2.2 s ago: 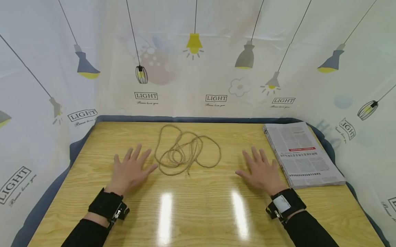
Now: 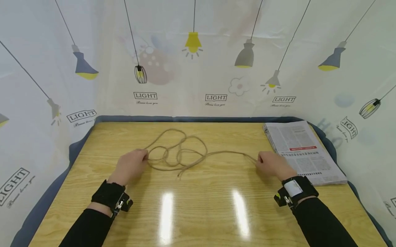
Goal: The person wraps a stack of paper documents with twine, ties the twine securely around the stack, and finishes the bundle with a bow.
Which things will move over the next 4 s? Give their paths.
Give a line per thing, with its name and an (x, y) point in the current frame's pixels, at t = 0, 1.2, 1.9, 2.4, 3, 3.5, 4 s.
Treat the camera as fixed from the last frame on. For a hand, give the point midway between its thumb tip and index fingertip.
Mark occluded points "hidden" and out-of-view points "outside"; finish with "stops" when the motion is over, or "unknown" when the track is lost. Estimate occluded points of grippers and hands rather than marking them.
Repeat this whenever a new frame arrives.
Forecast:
long brown twine: (181, 154) (190, 154) (194, 155) (194, 156) (181, 145) stops
left hand: (149, 159) (188, 159) (189, 144) (187, 141) (159, 140) (155, 141) (155, 143)
right hand: (257, 161) (207, 157) (216, 151) (208, 160) (255, 140) (283, 128) (281, 137)

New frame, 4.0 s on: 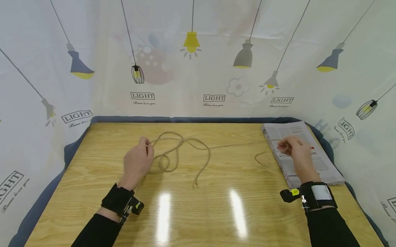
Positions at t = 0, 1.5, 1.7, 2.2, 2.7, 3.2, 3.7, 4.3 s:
long brown twine: (180, 145) (192, 157) (195, 161) (192, 178) (193, 179) (184, 183) (183, 175) (182, 174)
left hand: (152, 144) (190, 161) (191, 158) (182, 141) (181, 145) (164, 116) (123, 127) (130, 141)
right hand: (280, 138) (208, 152) (200, 161) (206, 166) (210, 168) (215, 168) (224, 161) (226, 160)

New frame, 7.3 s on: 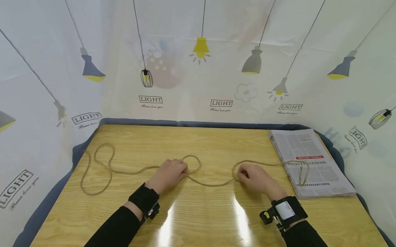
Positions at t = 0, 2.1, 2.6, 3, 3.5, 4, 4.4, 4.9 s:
long brown twine: (193, 179) (191, 156) (195, 158) (195, 160) (196, 160) (195, 163) (194, 162) (196, 150)
left hand: (188, 172) (170, 156) (178, 157) (175, 159) (176, 160) (177, 162) (141, 163) (135, 169)
right hand: (237, 172) (247, 161) (282, 150) (310, 157) (265, 176) (262, 173) (261, 183) (272, 166)

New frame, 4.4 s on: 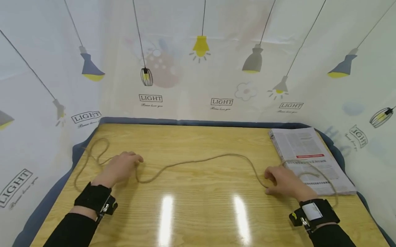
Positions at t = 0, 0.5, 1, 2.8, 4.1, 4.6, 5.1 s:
long brown twine: (194, 161) (196, 149) (198, 172) (199, 194) stops
left hand: (141, 162) (135, 169) (130, 167) (125, 188) (164, 165) (173, 167) (175, 169)
right hand: (261, 182) (272, 165) (296, 169) (315, 185) (284, 168) (287, 166) (290, 167)

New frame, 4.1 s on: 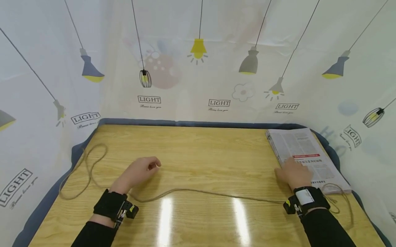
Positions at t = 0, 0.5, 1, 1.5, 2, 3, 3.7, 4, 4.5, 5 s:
stack of folded newspapers: (307, 160) (307, 160) (308, 158) (309, 157) (296, 152) (273, 150) (250, 144) (242, 146) (227, 147) (215, 158)
left hand: (162, 165) (171, 167) (173, 169) (174, 167) (233, 153) (252, 141) (237, 124) (229, 122) (210, 122) (194, 133)
right hand: (280, 167) (283, 166) (287, 166) (288, 160) (282, 155) (260, 158) (266, 144) (255, 143) (244, 142) (233, 147)

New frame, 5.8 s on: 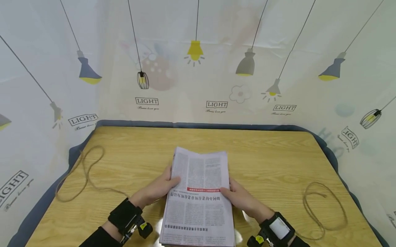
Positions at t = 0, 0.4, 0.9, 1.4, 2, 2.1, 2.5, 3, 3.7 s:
stack of folded newspapers: (199, 195) (201, 195) (209, 182) (206, 178) stops
left hand: (182, 166) (182, 173) (187, 163) (185, 160) (182, 163) (182, 163) (179, 162) (139, 161) (106, 163)
right hand: (219, 178) (222, 176) (228, 167) (225, 166) (225, 168) (225, 167) (233, 164) (253, 169) (252, 167)

